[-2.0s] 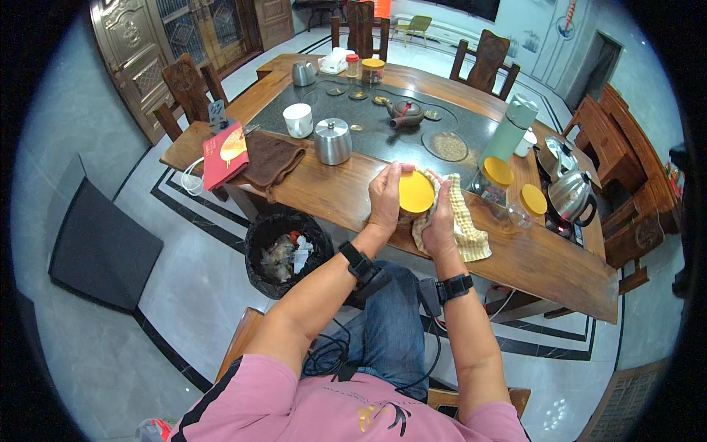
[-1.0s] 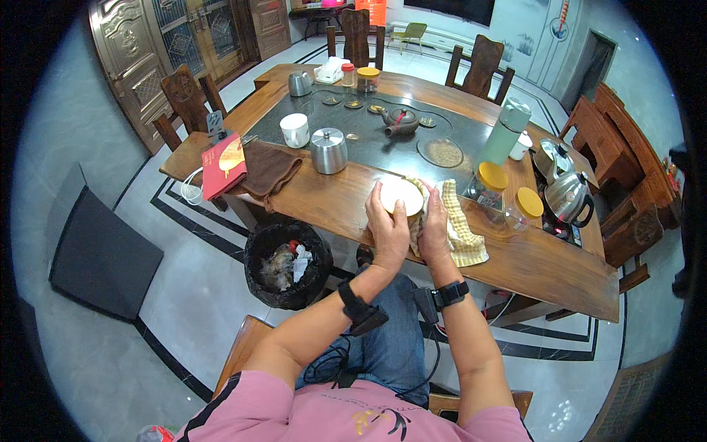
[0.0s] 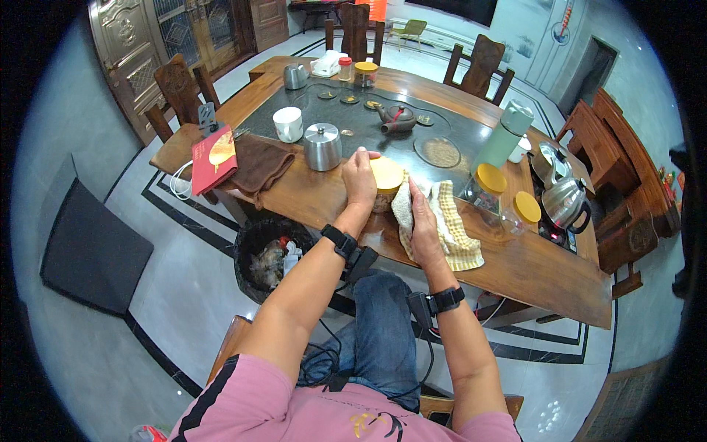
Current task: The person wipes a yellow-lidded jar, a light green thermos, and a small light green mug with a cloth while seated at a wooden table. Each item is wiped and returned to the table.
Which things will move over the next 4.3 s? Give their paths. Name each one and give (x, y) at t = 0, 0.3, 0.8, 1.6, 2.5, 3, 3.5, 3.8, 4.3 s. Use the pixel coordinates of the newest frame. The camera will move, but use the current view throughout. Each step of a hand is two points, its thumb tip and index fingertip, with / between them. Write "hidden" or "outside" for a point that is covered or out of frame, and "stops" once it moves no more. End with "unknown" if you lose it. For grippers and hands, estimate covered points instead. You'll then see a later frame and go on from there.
clear jar with yellow lid: (383, 183) (393, 202) (389, 190) (402, 208) (393, 203) (395, 202) (402, 214) (415, 223) (398, 188)
yellow checked and white cloth: (442, 225) (446, 228) (444, 226) (451, 230) (449, 226) (451, 226) (455, 230) (458, 233) (448, 228)
left hand: (361, 148)/(378, 158) (374, 166)/(390, 177) (363, 157)/(378, 165) (387, 173)/(395, 182) (365, 170)/(374, 168) (374, 165)/(386, 172) (408, 175)/(419, 191) (430, 185)/(434, 202) (370, 152)/(382, 154)

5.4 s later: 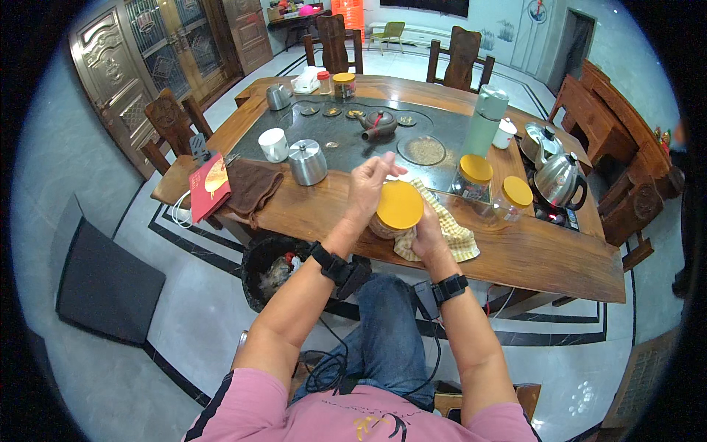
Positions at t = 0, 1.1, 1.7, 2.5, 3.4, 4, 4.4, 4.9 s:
clear jar with yellow lid: (395, 210) (375, 191) (372, 208) hidden (379, 199) (379, 200) (365, 205) (368, 202)
yellow checked and white cloth: (445, 227) (426, 217) (435, 217) (419, 208) (433, 224) (417, 195) (403, 217) (415, 225)
left hand: (392, 155)/(400, 176) (398, 205)/(357, 165) (394, 228)/(369, 188) (395, 221)/(374, 188) (400, 217)/(365, 184) (398, 222)/(370, 187) (391, 220)/(364, 188) (382, 220)/(359, 189)
right hand: (416, 190)/(398, 185) (437, 188)/(420, 180) (371, 201)/(375, 182) (377, 218)/(374, 197) (410, 197)/(404, 199) (407, 183)/(404, 173) (370, 175)/(374, 179) (365, 219)/(404, 188)

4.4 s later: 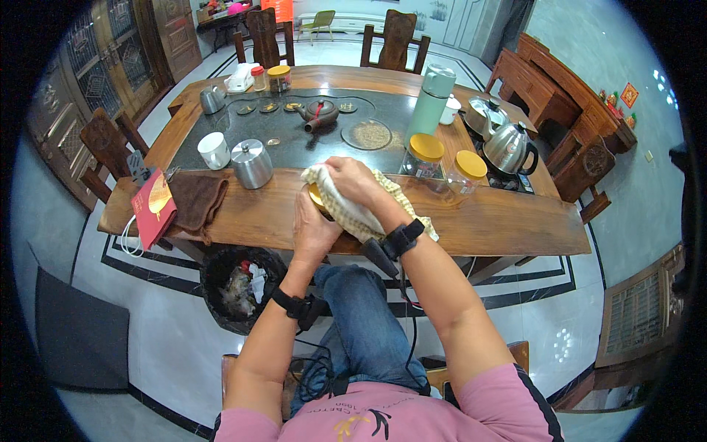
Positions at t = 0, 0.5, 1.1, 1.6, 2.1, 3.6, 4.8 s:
clear jar with yellow lid: (319, 200) (322, 197) (326, 193) (331, 191) (329, 192) (282, 191) (282, 191)
yellow checked and white cloth: (359, 206) (373, 213) (353, 206) (367, 217) (352, 201) (444, 222) (443, 224)
light green thermos: (428, 113) (428, 113) (428, 113) (428, 113) (428, 113) (428, 113) (373, 140)
light green mug-shaped thermos cap: (439, 80) (439, 80) (439, 80) (439, 80) (439, 80) (439, 80) (389, 81)
left hand: (347, 211)/(314, 182) (337, 212)/(308, 184) (344, 207)/(310, 181) (325, 209)/(307, 183) (343, 208)/(309, 181) (396, 156)/(377, 116) (398, 123)/(380, 103)
right hand: (320, 168)/(322, 171) (321, 215)/(356, 176) (335, 156)/(326, 171) (348, 205)/(352, 189) (353, 153)/(334, 168) (426, 218)/(428, 206) (432, 221)/(433, 205)

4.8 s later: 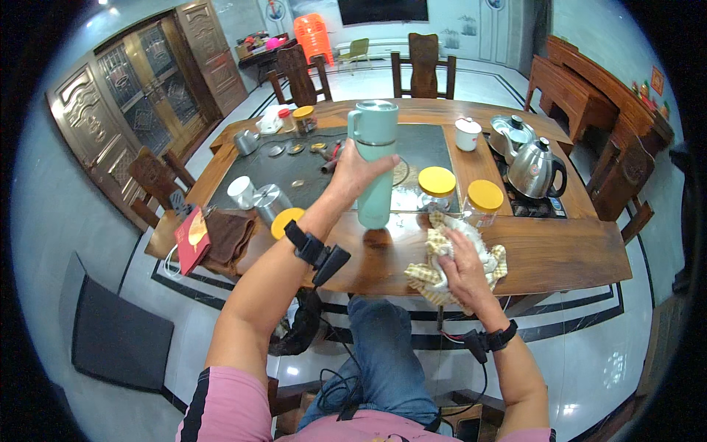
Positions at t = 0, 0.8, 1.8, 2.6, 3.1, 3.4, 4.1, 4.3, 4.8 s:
yellow checked and white cloth: (453, 262) (381, 239) (401, 189) (428, 206) (418, 258) stops
light green thermos: (376, 180) (370, 220) (376, 227) (390, 216) (390, 216) (395, 212) (384, 215) stops
light green mug-shaped thermos cap: (374, 122) (365, 170) (377, 182) (385, 175) (385, 174) (383, 179) (433, 88) (468, 179) (498, 249)
left hand: (399, 161)/(383, 141) (385, 219)/(356, 181) (395, 237)/(367, 186) (405, 225)/(369, 188) (407, 224)/(369, 188) (411, 224)/(374, 186) (399, 234)/(378, 185) (402, 233)/(376, 185) (404, 229)/(368, 184)
right hand: (443, 258)/(446, 242) (366, 211)/(386, 167) (403, 180)/(401, 157) (480, 162)/(455, 150) (423, 244)/(426, 219) (383, 189)/(409, 140) (444, 95)/(443, 47) (472, 179)/(478, 143) (494, 261)/(505, 224)

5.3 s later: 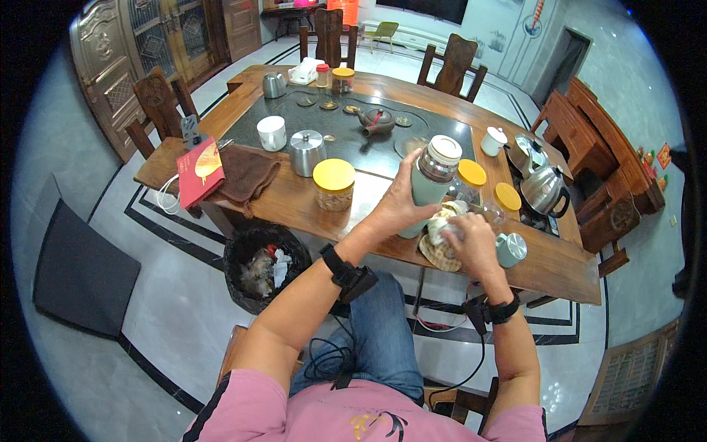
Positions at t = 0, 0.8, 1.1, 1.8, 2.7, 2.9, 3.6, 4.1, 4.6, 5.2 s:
yellow checked and white cloth: (443, 235) (444, 207) (445, 211) (438, 244) (455, 202) (451, 197) (462, 220) (433, 276) (390, 249) (408, 182)
light green thermos: (429, 186) (436, 177) (433, 179) (448, 190) (437, 189) (434, 184) (438, 178) (437, 180) (437, 180) (450, 166)
left hand: (440, 209)/(418, 151) (437, 192)/(421, 161) (443, 197)/(419, 160) (450, 215)/(437, 165) (444, 213)/(434, 156) (444, 209)/(429, 156) (448, 201)/(424, 159) (418, 208)/(398, 183) (369, 221)/(396, 208) (438, 169)/(428, 151)
right hand: (450, 230)/(457, 220) (446, 179)/(452, 165) (460, 172)/(451, 162) (437, 179)/(436, 169) (460, 148)/(437, 144) (459, 141)/(437, 137) (492, 212)/(484, 197) (457, 247)/(448, 222) (470, 147)/(477, 130) (471, 138)/(442, 137)

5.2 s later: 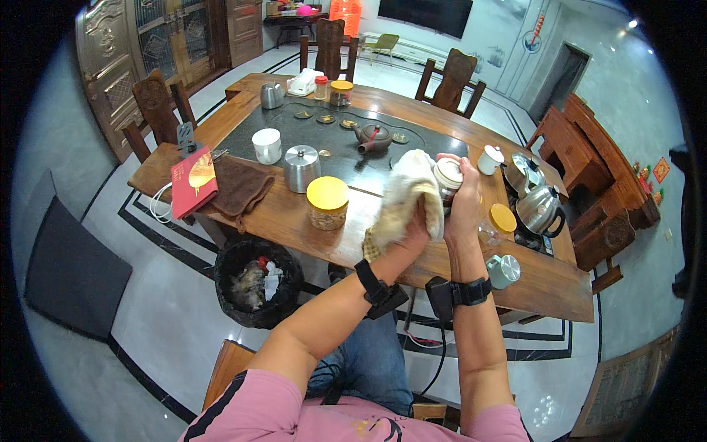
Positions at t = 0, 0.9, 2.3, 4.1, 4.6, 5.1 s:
yellow checked and white cloth: (403, 202) (419, 199) (414, 187) (416, 207) (412, 221) (402, 216)
light green thermos: (446, 188) hidden (418, 243) (450, 192) (446, 192) (431, 207)
left hand: (433, 190)/(424, 170) (448, 210)/(448, 179) (436, 181)/(433, 154) (451, 199)/(454, 181) (448, 228)/(439, 194) (426, 199)/(432, 185)
right hand: (469, 161)/(439, 159) (474, 165)/(448, 164) (468, 162)/(445, 167) (482, 163)/(459, 164) (477, 162)/(456, 162) (480, 156)/(457, 151)

